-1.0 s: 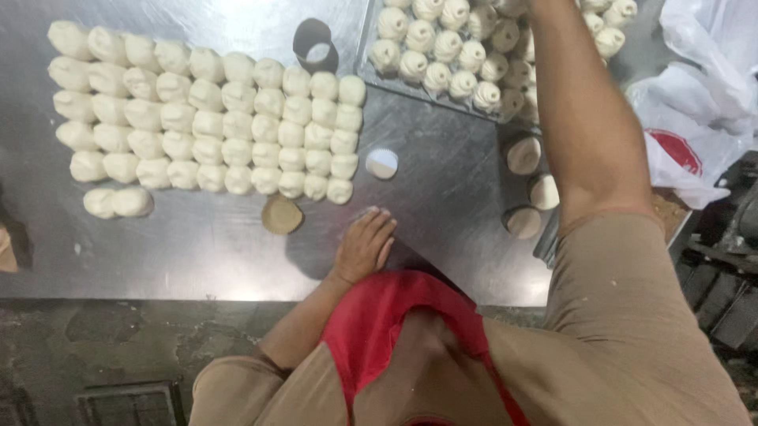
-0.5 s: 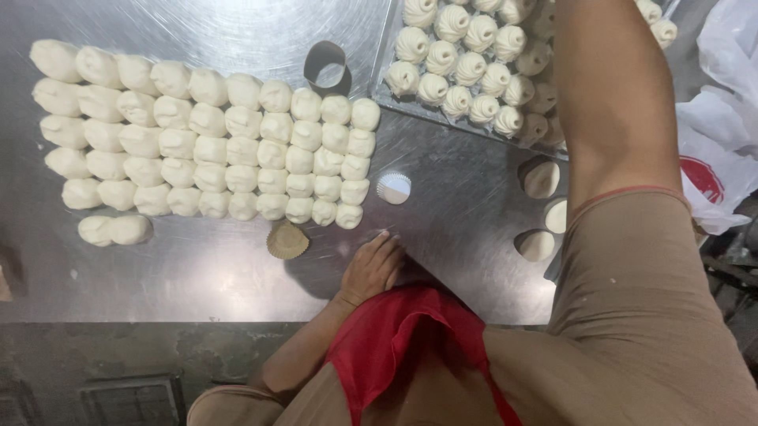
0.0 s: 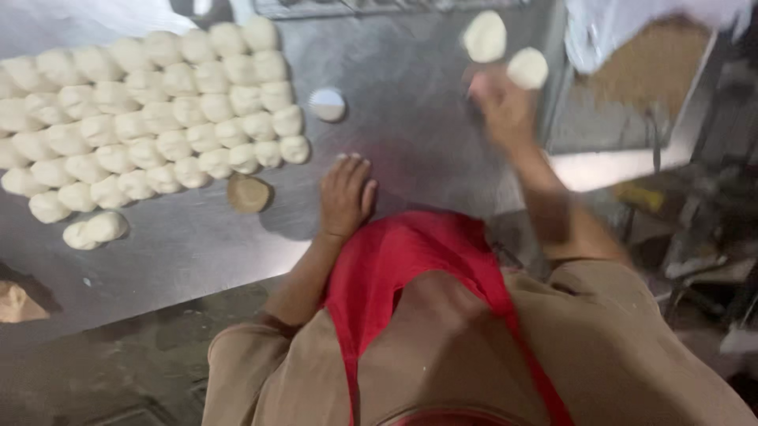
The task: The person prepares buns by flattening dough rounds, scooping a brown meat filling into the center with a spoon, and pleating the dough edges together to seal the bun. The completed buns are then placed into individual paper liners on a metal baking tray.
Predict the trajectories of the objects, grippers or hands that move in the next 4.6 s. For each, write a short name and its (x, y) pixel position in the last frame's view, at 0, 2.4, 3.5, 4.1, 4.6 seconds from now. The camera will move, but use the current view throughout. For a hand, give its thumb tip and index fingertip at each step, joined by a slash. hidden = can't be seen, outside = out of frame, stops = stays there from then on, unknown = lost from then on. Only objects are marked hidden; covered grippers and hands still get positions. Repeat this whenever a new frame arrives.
white dough round (bun): (476, 85) (434, 203) (486, 164) (510, 186) (509, 197)
metal spoon: (655, 133) hidden (610, 211) (642, 262) (616, 216)
left hand: (370, 186)/(364, 166) (442, 215)/(438, 188) (489, 155)/(489, 152) (528, 193)/(518, 179) (521, 201)/(515, 179)

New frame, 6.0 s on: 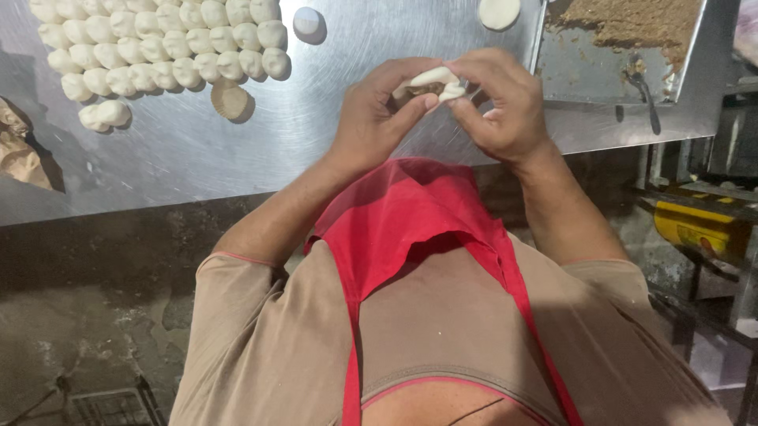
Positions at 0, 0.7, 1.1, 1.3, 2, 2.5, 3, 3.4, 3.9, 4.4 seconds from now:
white dough round (bun): (434, 85) (407, 78) (408, 66) (398, 70) (405, 69) (409, 87) (406, 77) (385, 70) (378, 69) (368, 73)
left hand: (430, 101)/(431, 66) (407, 87)/(384, 14) (400, 78)/(392, 18) (397, 70)/(369, 13) (399, 72)/(390, 15) (403, 91)/(394, 33) (397, 76)/(393, 32) (349, 51)/(372, 52) (356, 50)/(362, 37) (346, 61)/(351, 53)
right hand: (457, 99)/(457, 69) (436, 86)/(433, 71) (431, 77)/(424, 57) (423, 75)/(421, 65) (424, 78)/(421, 51) (427, 91)/(430, 75) (420, 79)/(421, 62) (398, 72)/(403, 55) (400, 70)/(394, 44) (390, 78)/(382, 59)

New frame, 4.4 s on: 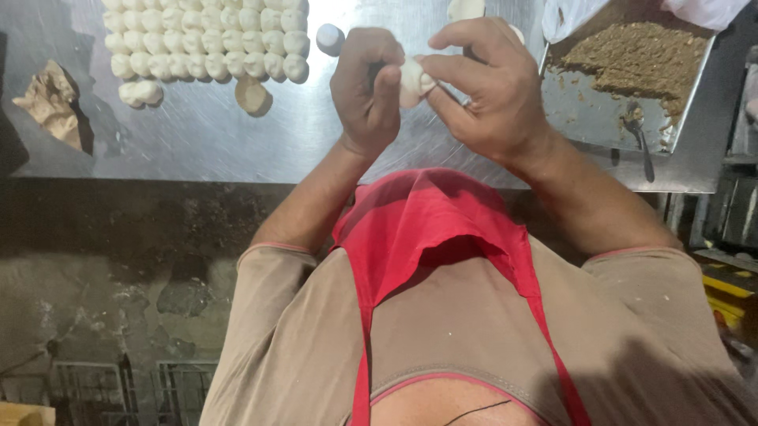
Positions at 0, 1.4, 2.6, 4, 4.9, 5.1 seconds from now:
white dough round (bun): (412, 82) (412, 82) (419, 56) (395, 77) (351, 130) (347, 133)
left hand: (393, 68)/(395, 62) (424, 80)/(411, 59) (390, 98)/(399, 16) (411, 87)/(387, 52) (330, 99)/(358, 112) (328, 109)/(348, 109)
right hand: (433, 88)/(429, 69) (446, 92)/(446, 72) (442, 67)/(442, 48) (403, 76)/(416, 59) (361, 132)/(344, 111) (360, 133)/(349, 119)

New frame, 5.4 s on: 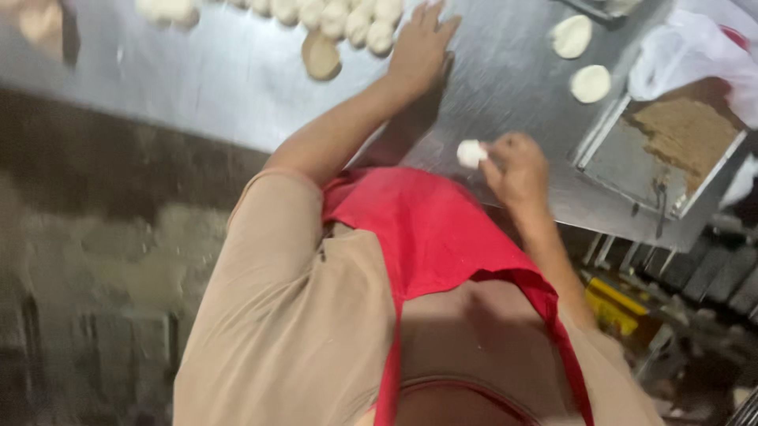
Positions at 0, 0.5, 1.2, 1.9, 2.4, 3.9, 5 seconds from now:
white dough round (bun): (471, 154) (512, 146) (472, 129) (494, 111) (486, 125) (469, 121) hidden
stack of white paper liners: (521, 63) (461, 88) (457, 124) (425, 78) (417, 86) (417, 86) (449, 85)
left hand: (449, 47)/(448, 26) (448, 47)/(473, 64) (458, 87)/(481, 106) (477, 86)/(490, 88) (484, 91)/(488, 108) (473, 85)/(478, 105) (446, 78)/(452, 70)
right hand: (482, 159)/(486, 149) (523, 159)/(525, 141) (479, 136)/(484, 125) (505, 114)/(507, 104) (501, 123)/(498, 109) (480, 122)/(480, 120) unknown

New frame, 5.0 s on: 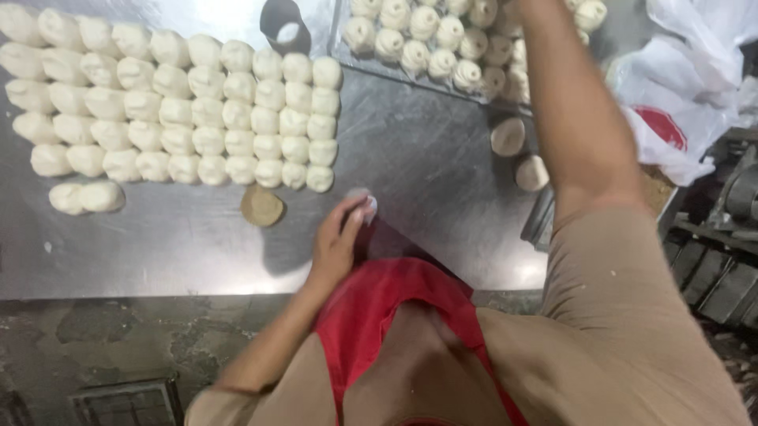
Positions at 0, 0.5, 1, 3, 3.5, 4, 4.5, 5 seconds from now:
white dough round (bun): (532, 173) (532, 173) (532, 173) (476, 249) (480, 248) (482, 248) (508, 235) (531, 245)
metal spoon: hidden hidden hidden hidden hidden (545, 223) (568, 255) (580, 277)
stack of white paper liners: (364, 205) (351, 194) (371, 187) (373, 226) stops
left hand: (357, 213)/(363, 198) (325, 202)/(331, 191) (362, 208)/(364, 191) (466, 251)/(465, 228) (469, 252)/(471, 229) (471, 248)/(471, 231) (500, 227)/(501, 220) (537, 248)/(530, 228)

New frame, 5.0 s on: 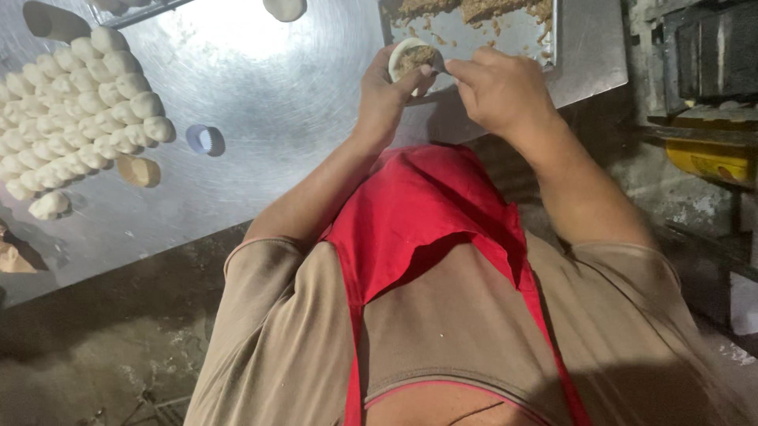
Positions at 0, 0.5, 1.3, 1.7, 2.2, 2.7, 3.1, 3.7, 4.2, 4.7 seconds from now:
white dough round (bun): (413, 65) (401, 69) (299, 139) (247, 162) (219, 162) (221, 148) (226, 151) (225, 146) (218, 156) (198, 154)
metal spoon: (443, 70) (532, 51) (524, 98) stops
left hand: (424, 66)/(415, 44) (400, 75)/(396, 48) (320, 124)/(327, 84) (284, 144)/(271, 113) (267, 143)/(200, 98) (276, 125)/(213, 79) (263, 131)/(200, 91) (265, 126)/(228, 78) (251, 132)/(200, 99) (218, 138)/(187, 118)
right hand: (462, 77)/(453, 65) (541, 63)/(543, 55) (355, 134)/(341, 104) (308, 134)/(304, 119) (289, 131)/(281, 126) (278, 128)/(267, 118) (279, 129)/(271, 120) (269, 132)/(260, 126) (274, 132)/(257, 119) (259, 122)/(254, 112)

